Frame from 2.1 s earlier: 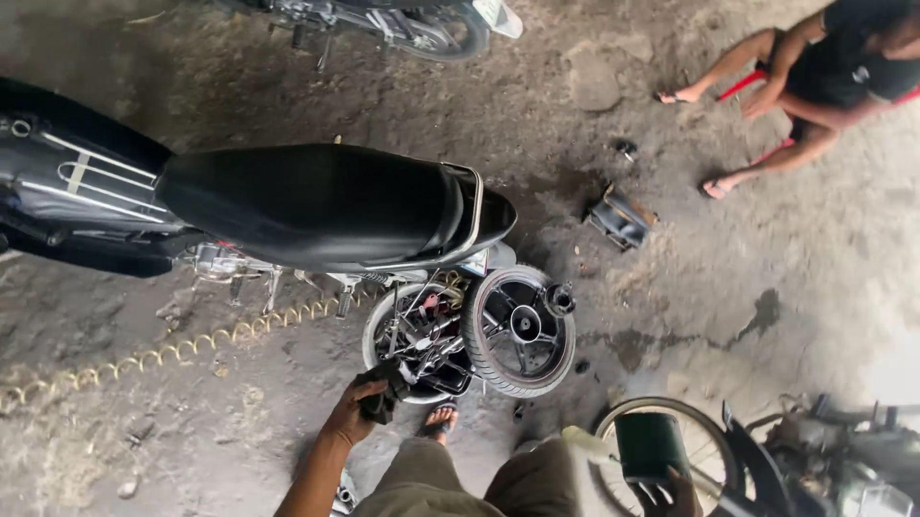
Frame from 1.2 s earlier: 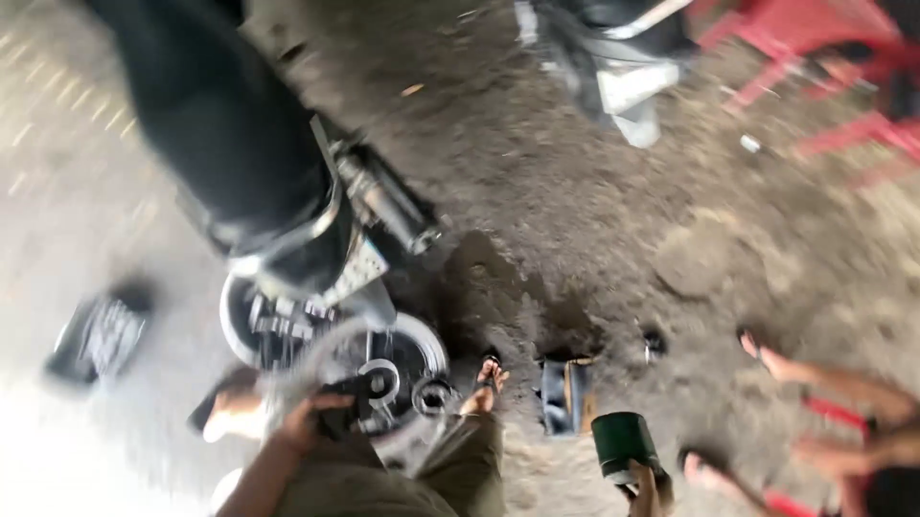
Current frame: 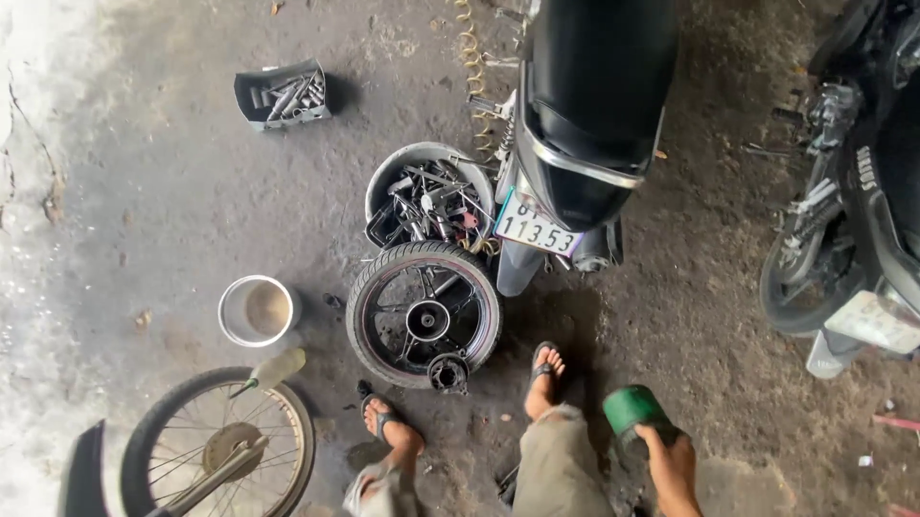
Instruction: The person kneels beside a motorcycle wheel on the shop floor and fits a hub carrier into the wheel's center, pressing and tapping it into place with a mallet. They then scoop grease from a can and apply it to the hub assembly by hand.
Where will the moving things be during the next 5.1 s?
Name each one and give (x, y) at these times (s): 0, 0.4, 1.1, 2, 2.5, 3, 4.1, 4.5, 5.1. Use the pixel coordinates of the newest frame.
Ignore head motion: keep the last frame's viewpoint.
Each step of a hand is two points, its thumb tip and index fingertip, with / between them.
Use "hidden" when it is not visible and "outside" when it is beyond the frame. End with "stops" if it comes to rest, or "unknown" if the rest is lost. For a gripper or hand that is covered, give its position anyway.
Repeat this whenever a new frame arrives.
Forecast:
green grease can: (635, 415) (531, 315) (520, 312) (520, 312) (520, 312) (520, 312) (520, 312) (520, 312) (511, 316)
bunch of black rubber dampers: hidden hidden hidden hidden (422, 381) (444, 381) (430, 346) (451, 359) (443, 379)
left hand: (390, 496)/(394, 487) (377, 384)/(369, 391) (371, 387)/(365, 392) (376, 391)/(369, 397) (430, 390)/(431, 369) (455, 388)/(456, 364) (429, 339)/(432, 323) (456, 358)/(452, 339) (451, 386)/(451, 368)
right hand: (642, 420)/(647, 432) (528, 324)/(550, 309) (520, 321)/(534, 321) (517, 323)/(536, 328) (472, 353)/(480, 345) (463, 366)/(459, 364) (641, 340)/(641, 339) (614, 310)/(616, 311) (514, 330)/(511, 300)

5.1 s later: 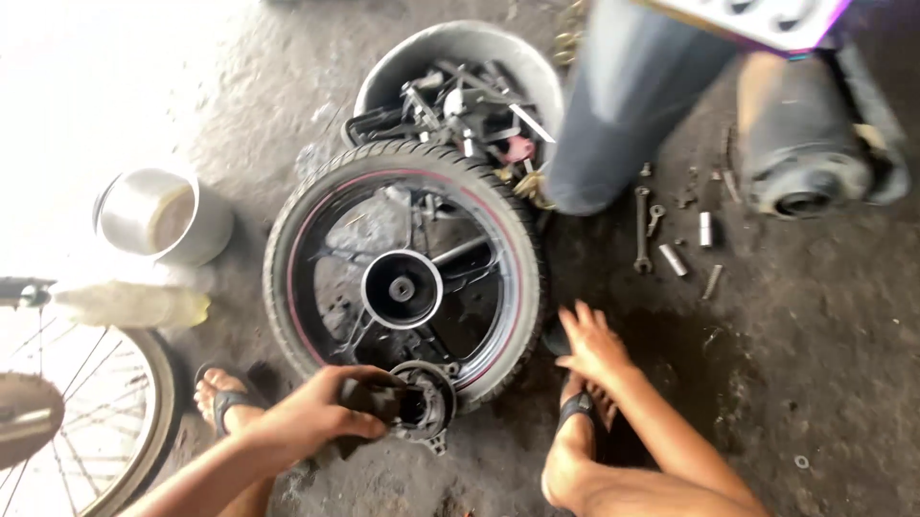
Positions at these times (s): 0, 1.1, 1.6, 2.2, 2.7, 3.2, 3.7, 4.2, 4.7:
green grease can: (558, 335) (583, 323) stops
black motorcycle wheel with red stripe: (402, 283) (402, 283) (402, 283) (402, 283) (410, 287) (405, 291) (395, 320) (351, 366) (439, 366)
round metal hub carrier: (421, 402) (417, 410) (678, 366) (801, 405) (784, 401) (763, 396) (735, 390) stops
bunch of black rubber dampers: (368, 406) (358, 390) (340, 381) (354, 390) (328, 274) (322, 277) hidden hidden hidden
left hand: (378, 429)/(397, 387) (369, 411)/(391, 376) (344, 393)/(359, 371) (363, 401)/(386, 371) (335, 264)/(342, 265) (316, 256)/(329, 257) (274, 321)/(303, 302) (297, 405)/(315, 396) (319, 504)/(326, 496)
right hand: (558, 362)/(562, 304) (426, 404)/(435, 366) (692, 377)/(691, 373) (553, 361)/(570, 359) (534, 243)/(552, 225) (521, 272)/(528, 246) (517, 361)/(543, 291) (497, 358)/(483, 344) (596, 366)/(575, 347)

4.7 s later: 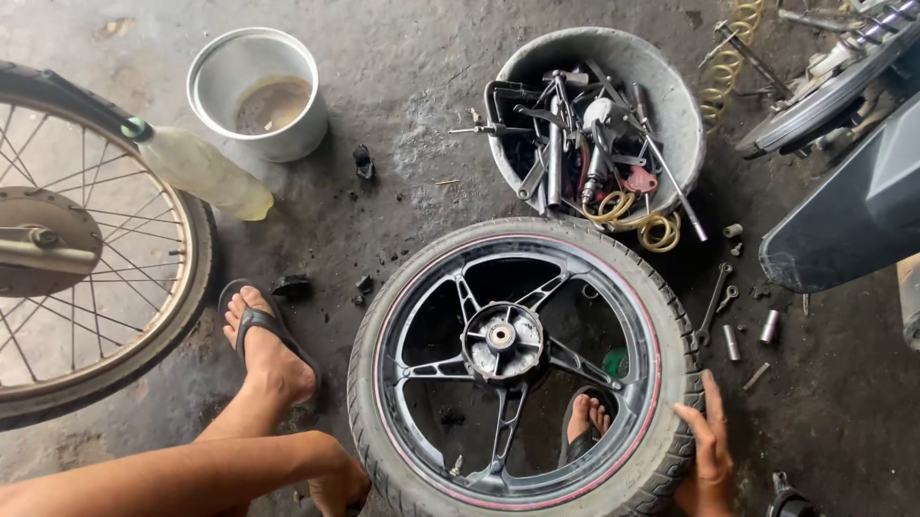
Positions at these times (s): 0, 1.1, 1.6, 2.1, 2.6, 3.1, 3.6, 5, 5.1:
black motorcycle wheel with red stripe: (517, 366) (472, 355) (478, 349) stops
bunch of black rubber dampers: hidden (429, 403) (512, 355) (480, 356) (456, 423) (451, 418) hidden hidden hidden
black rubber damper block: hidden hidden hidden (513, 357) (494, 359) (506, 364) (491, 361) stops
left hand: (340, 453)/(345, 447) (416, 425)/(437, 421) (524, 353)/(536, 337) (493, 372)/(503, 352) (431, 427)/(475, 370) (441, 416)/(479, 358) (442, 411)/(477, 365) (443, 405)/(471, 370) (436, 410)/(467, 371)
right hand: (681, 427)/(672, 403) (624, 413)/(614, 382) (542, 368)/(533, 350) (522, 375)/(526, 352) (513, 370)/(499, 343) (509, 355)/(515, 357) (495, 372)/(490, 344) (498, 371)/(500, 354) (501, 369)/(501, 351)

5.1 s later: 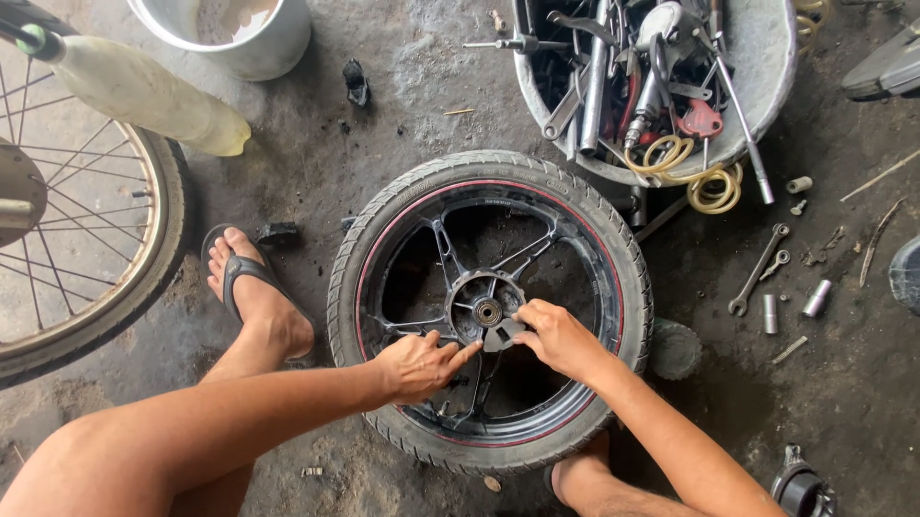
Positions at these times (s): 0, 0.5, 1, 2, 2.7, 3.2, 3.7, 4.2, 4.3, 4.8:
bunch of black rubber dampers: hidden (446, 347) (462, 361) (464, 360) (469, 368) (470, 383) (471, 375) stops
left hand: (440, 375)/(476, 335) (461, 362)/(461, 332) (499, 355)/(464, 352) (497, 347)/(461, 340) (489, 335)/(472, 354) (490, 335)/(481, 352) (488, 331)/(483, 356) (482, 334)/(475, 362) (487, 335)/(482, 359) (488, 338)/(476, 351)
right hand: (514, 341)/(516, 320) (515, 339)/(521, 323) (521, 340)/(528, 321) (507, 338)/(511, 314) (512, 335)/(508, 286) (514, 321)/(530, 278) (501, 321)/(510, 292) (505, 319)/(516, 292) (508, 320)/(517, 286) (505, 330)/(521, 287)

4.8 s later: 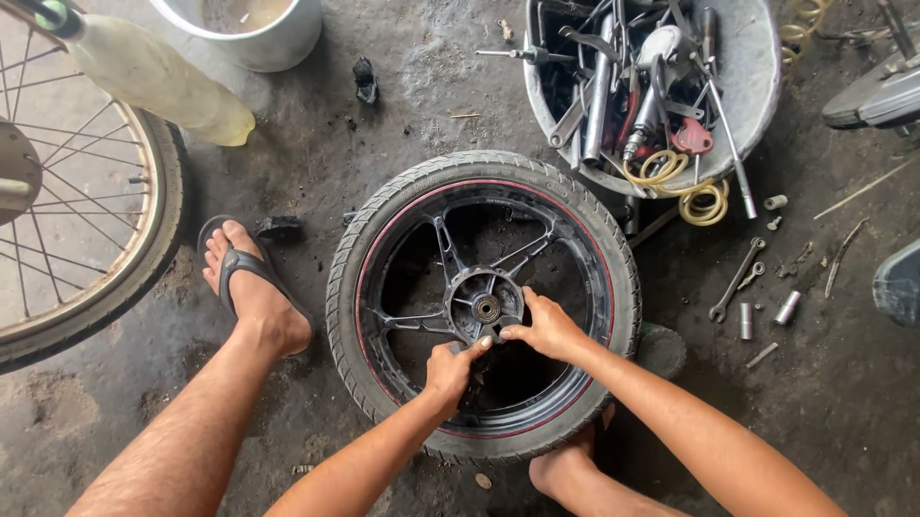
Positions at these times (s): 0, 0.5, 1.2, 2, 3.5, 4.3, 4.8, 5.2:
bunch of black rubber dampers: (467, 376) (473, 374) (444, 352) (474, 299) (473, 282) hidden hidden hidden
left hand: (486, 340)/(472, 353) (485, 332)/(469, 353) (467, 349)/(479, 342) (495, 316)/(501, 282) (506, 290)/(475, 263) (516, 290)/(481, 265) stops
right hand: (503, 333)/(518, 292) (503, 316)/(511, 297) (504, 306)/(512, 287) (520, 321)/(518, 297) (518, 316)/(528, 305) (516, 303)/(516, 302) (515, 296)/(510, 309) (510, 311)/(512, 300)

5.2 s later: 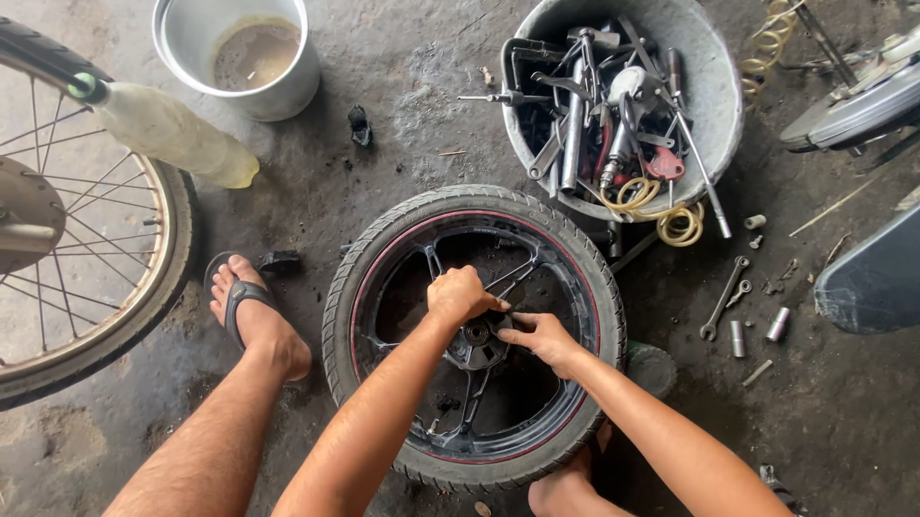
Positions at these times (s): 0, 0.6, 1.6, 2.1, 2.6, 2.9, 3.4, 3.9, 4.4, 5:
bunch of black rubber dampers: hidden hidden hidden hidden hidden hidden (477, 300) (464, 302) (457, 275) hidden
metal mallet: (634, 251) (634, 251) (634, 251) (634, 251) (634, 251) (634, 251) (626, 259) (620, 266) (614, 272) (702, 416)
left hand: (506, 309)/(469, 290) (497, 332)/(469, 299) (487, 335)/(472, 314) (496, 347)/(477, 314) (498, 343)/(478, 305) (498, 341)/(481, 306) (487, 329)/(479, 301) (477, 320)/(475, 294) (472, 288)/(469, 274) (621, 442)/(632, 380)
right hand: (499, 334)/(503, 324) (493, 343)/(509, 316) (497, 343)/(508, 308) (505, 337)/(507, 308) (503, 338)/(506, 302) (509, 334)/(510, 300) (636, 243)/(639, 255) (598, 240)/(616, 226) (630, 290)/(637, 273) (708, 411)/(694, 374)

